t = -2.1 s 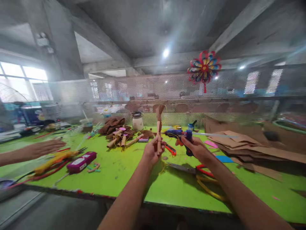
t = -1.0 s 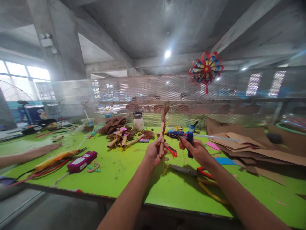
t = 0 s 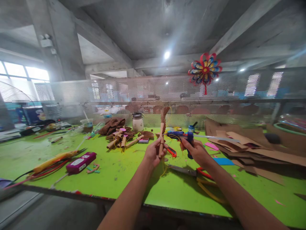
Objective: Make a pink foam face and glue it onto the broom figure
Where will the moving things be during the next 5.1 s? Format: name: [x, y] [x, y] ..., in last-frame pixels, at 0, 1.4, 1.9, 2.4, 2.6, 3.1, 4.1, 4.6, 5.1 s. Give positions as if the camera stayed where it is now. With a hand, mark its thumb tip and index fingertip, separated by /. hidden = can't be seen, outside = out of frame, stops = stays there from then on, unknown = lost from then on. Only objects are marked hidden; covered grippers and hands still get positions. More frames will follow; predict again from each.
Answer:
brown paper broom figure with yellow string: [163, 130] [159, 131] [160, 130] [167, 133] [173, 136] [173, 138] [171, 135] [168, 136] [167, 134]
blue hot glue gun: [185, 136] [187, 135] [191, 147] [189, 150] stops
left hand: [161, 138]/[164, 142] [158, 138]/[161, 140] [159, 136]/[161, 140] [165, 140]/[168, 144] [170, 143]/[173, 148] [170, 144]/[174, 148] [170, 142]/[173, 146] [171, 140]/[171, 146] [170, 140]/[168, 145]
right hand: [182, 139]/[184, 150] [184, 137]/[184, 146] [195, 153]/[194, 152] [175, 132]/[174, 130] [176, 132]/[178, 132] [177, 136]/[178, 139] [173, 143]/[171, 142] [172, 146]/[168, 142] [168, 148]/[166, 141]

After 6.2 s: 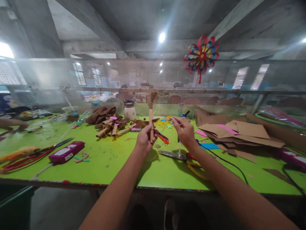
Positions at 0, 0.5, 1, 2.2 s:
blue hot glue gun: [180, 139] [184, 137] [197, 127] [205, 119]
right hand: [173, 122]/[170, 119] [191, 143]/[191, 143] [194, 132]/[199, 134] [203, 125]/[203, 129]

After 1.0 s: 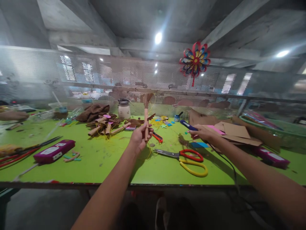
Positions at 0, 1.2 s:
blue hot glue gun: [189, 127] [203, 114]
right hand: [187, 132]/[191, 133] [195, 125]/[195, 129]

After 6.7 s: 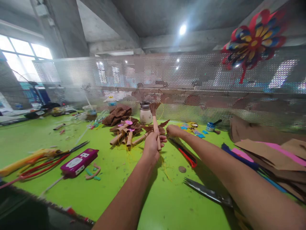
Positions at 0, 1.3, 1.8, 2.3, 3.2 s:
brown paper broom figure with yellow string: [156, 126] [169, 107] [164, 80] [189, 89] [127, 92]
left hand: [157, 131]/[160, 134] [171, 111]/[170, 112] [165, 88]/[168, 89] [186, 103]/[191, 108] [129, 112]/[133, 117]
right hand: [165, 133]/[165, 130] [262, 120]/[262, 124] unknown

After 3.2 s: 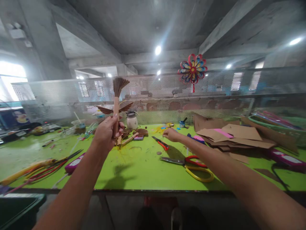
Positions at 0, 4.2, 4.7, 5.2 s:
brown paper broom figure with yellow string: [117, 107] [110, 144] [143, 134] [156, 123]
left hand: [118, 117]/[120, 119] [117, 156]/[113, 164] [148, 142]/[145, 146] [158, 128]/[158, 130]
right hand: [160, 135]/[160, 133] [177, 113]/[180, 120] [162, 127]/[159, 136] [163, 136]/[162, 142]

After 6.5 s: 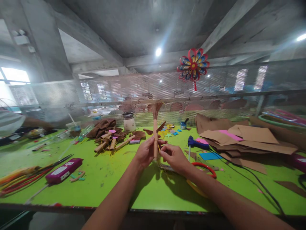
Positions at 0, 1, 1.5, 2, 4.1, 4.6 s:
brown paper broom figure with yellow string: [155, 130] [147, 130] [154, 129] [158, 130] [154, 132] [156, 132]
left hand: [155, 137]/[160, 137] [147, 132]/[152, 132] [153, 134]/[157, 134] [157, 135]/[161, 138] [155, 135]/[156, 138] [156, 136]/[158, 139]
right hand: [160, 153]/[161, 157] [158, 177]/[166, 180] [162, 149]/[163, 153] [160, 154]/[158, 155] [161, 152]/[158, 149] [160, 152]/[160, 155]

